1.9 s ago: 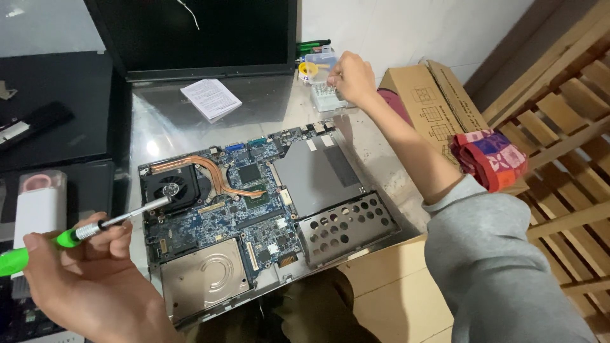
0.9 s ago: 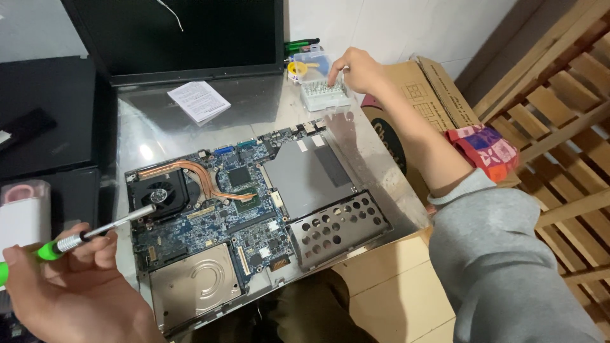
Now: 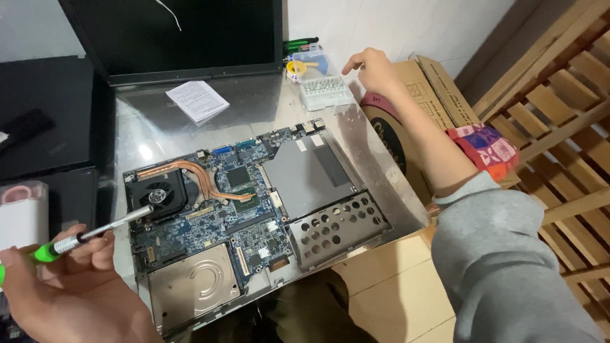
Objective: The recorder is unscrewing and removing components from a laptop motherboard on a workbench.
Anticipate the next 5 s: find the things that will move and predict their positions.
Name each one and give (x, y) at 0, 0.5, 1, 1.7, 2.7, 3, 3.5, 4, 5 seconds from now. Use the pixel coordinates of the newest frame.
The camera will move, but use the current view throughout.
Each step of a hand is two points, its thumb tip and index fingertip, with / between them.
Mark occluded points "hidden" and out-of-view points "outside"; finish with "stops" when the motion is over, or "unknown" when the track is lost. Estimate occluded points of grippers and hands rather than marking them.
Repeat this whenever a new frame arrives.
green-handled screwdriver: (54, 249) (52, 248) (53, 250) (53, 252) (51, 253) (49, 255) (47, 255) (49, 254) (184, 212)
left hand: (3, 268)/(59, 232) (4, 266)/(34, 231) (5, 267)/(40, 234) (4, 267)/(33, 233) outside/(48, 236) outside/(38, 238) outside/(32, 239) outside/(28, 236) (147, 212)/(162, 214)
right hand: (371, 76)/(345, 76) (368, 77)/(339, 77) (363, 73)/(337, 79) (358, 78)/(334, 79) (330, 75)/(333, 76) (328, 78)/(328, 80) (328, 76)/(327, 77) (307, 81)/(314, 80) (299, 156)/(288, 168)

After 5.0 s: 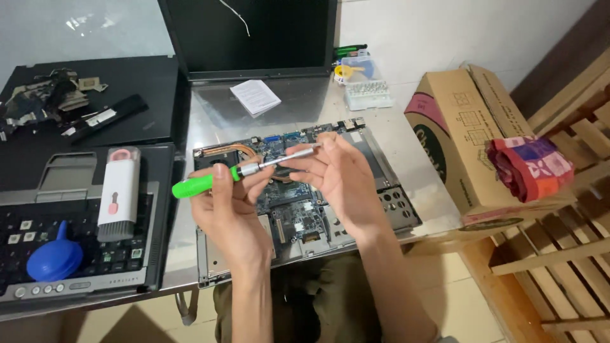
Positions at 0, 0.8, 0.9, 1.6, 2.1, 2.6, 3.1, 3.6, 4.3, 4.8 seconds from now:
green-handled screwdriver: (236, 172) (206, 185) (196, 197) (224, 209) (228, 226) (232, 233) (233, 230) (248, 230) (218, 182) (158, 171)
left hand: (211, 167)/(220, 173) (198, 180)/(191, 174) (198, 185)/(192, 181) (242, 215)/(236, 204) (245, 239)/(237, 226) (225, 222)/(232, 191) (238, 226)/(243, 197) (265, 238)/(267, 210) (183, 176)/(188, 169) (123, 184)/(151, 172)
right hand: (331, 137)/(320, 147) (304, 182)/(301, 177) (283, 210)/(276, 205) (255, 254)/(250, 249) (258, 262)/(252, 253) (264, 254)/(254, 248) (264, 263)/(262, 253) (269, 253)/(263, 240) (302, 180)/(304, 180) (415, 100)/(404, 106)

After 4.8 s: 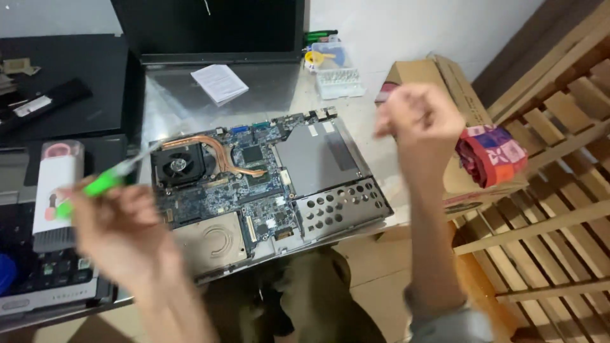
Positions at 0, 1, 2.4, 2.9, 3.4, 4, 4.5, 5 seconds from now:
green-handled screwdriver: (110, 178) (128, 182) (261, 13) outside (249, 334) (171, 286) (209, 217) (256, 183)
left hand: (66, 195)/(101, 179) (75, 197)/(103, 185) (278, 4)/(251, 11) (261, 320)/(251, 293) (267, 322)/(267, 274) (222, 294)/(181, 215) (212, 222)/(198, 208) (253, 178)/(254, 178)
right hand: (388, 98)/(378, 104) (328, 71)/(327, 72) outside (273, 245)/(263, 258) (287, 294)/(255, 224) (269, 313)/(235, 234) (372, 81)/(368, 75) (379, 70)/(359, 70)

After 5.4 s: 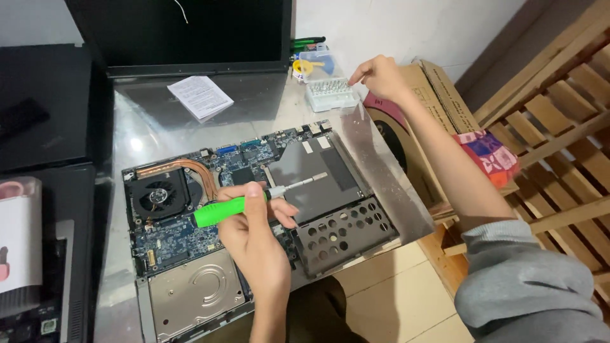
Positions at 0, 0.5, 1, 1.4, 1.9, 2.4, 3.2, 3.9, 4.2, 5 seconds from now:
green-handled screwdriver: (255, 199) (251, 201) (247, 202) (245, 204) (244, 205) (244, 205) (243, 207) (241, 207) (237, 208) outside
left hand: (251, 190)/(259, 192) (244, 192)/(254, 192) (235, 194)/(249, 194) (233, 195)/(244, 195) (231, 198)/(242, 197) (230, 199)/(244, 196) (229, 199)/(244, 198) (226, 200)/(241, 198) (222, 203)/(235, 198) outside
right hand: (371, 81)/(350, 82) (372, 87)/(349, 84) (370, 87)/(349, 85) (371, 86)/(345, 80) (364, 85)/(343, 87) (342, 90)/(313, 93) (334, 91)/(317, 96) (327, 91)/(309, 92) (330, 86)/(319, 95) unknown

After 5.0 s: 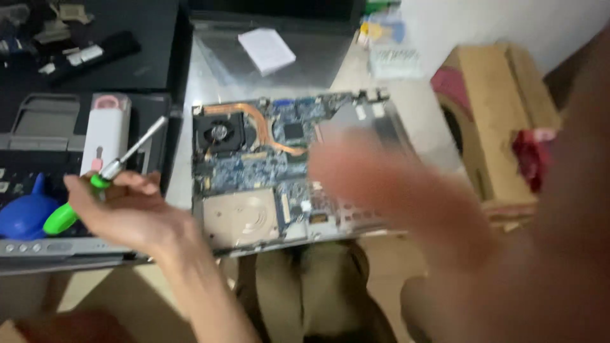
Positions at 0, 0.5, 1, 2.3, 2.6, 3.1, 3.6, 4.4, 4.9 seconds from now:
green-handled screwdriver: (101, 179) (95, 190) (116, 171) (179, 181) (169, 183) (177, 177) (177, 165) (175, 166) (202, 162)
left hand: (69, 187)/(98, 171) (50, 192)/(75, 179) (83, 172)/(108, 159) (162, 177)/(170, 170) (154, 180)/(158, 171) (160, 173)/(172, 165) (163, 157)/(170, 156) (161, 156)/(163, 161) (189, 152)/(188, 154)

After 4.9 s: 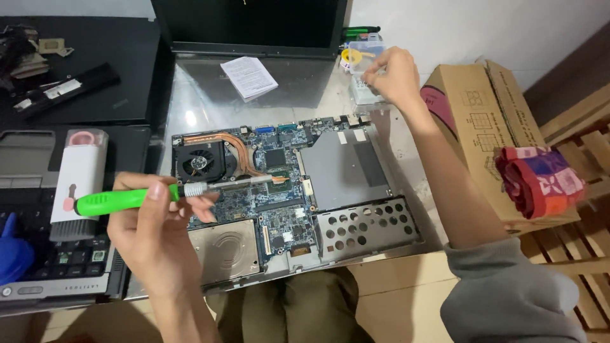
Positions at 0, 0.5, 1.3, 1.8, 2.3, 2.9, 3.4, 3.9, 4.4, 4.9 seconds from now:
green-handled screwdriver: (174, 192) (217, 183) (258, 184) (260, 183) (258, 187) (260, 187) (275, 186) (272, 187) (260, 190) (261, 190)
tiny metal screw: hidden hidden (373, 158) (293, 193) (257, 230) (265, 241) (271, 225) (267, 230) (257, 261) (263, 256)
left hand: (160, 183)/(160, 184) (205, 178)/(221, 170) (238, 182)/(252, 178) (240, 177)/(257, 182) (241, 172)/(254, 176) (243, 171)/(260, 179) (257, 174)/(270, 179) (255, 175)/(268, 179) (242, 173)/(256, 182) (240, 173)/(257, 182)
right hand: (366, 78)/(372, 76) (384, 74)/(367, 75) (377, 157)/(375, 159) (294, 205)/(309, 178) (260, 241)/(263, 231) (269, 251)/(274, 240) (271, 230)/(278, 219) (268, 235)/(275, 225) (256, 270)/(263, 252) (259, 264)/(268, 248)

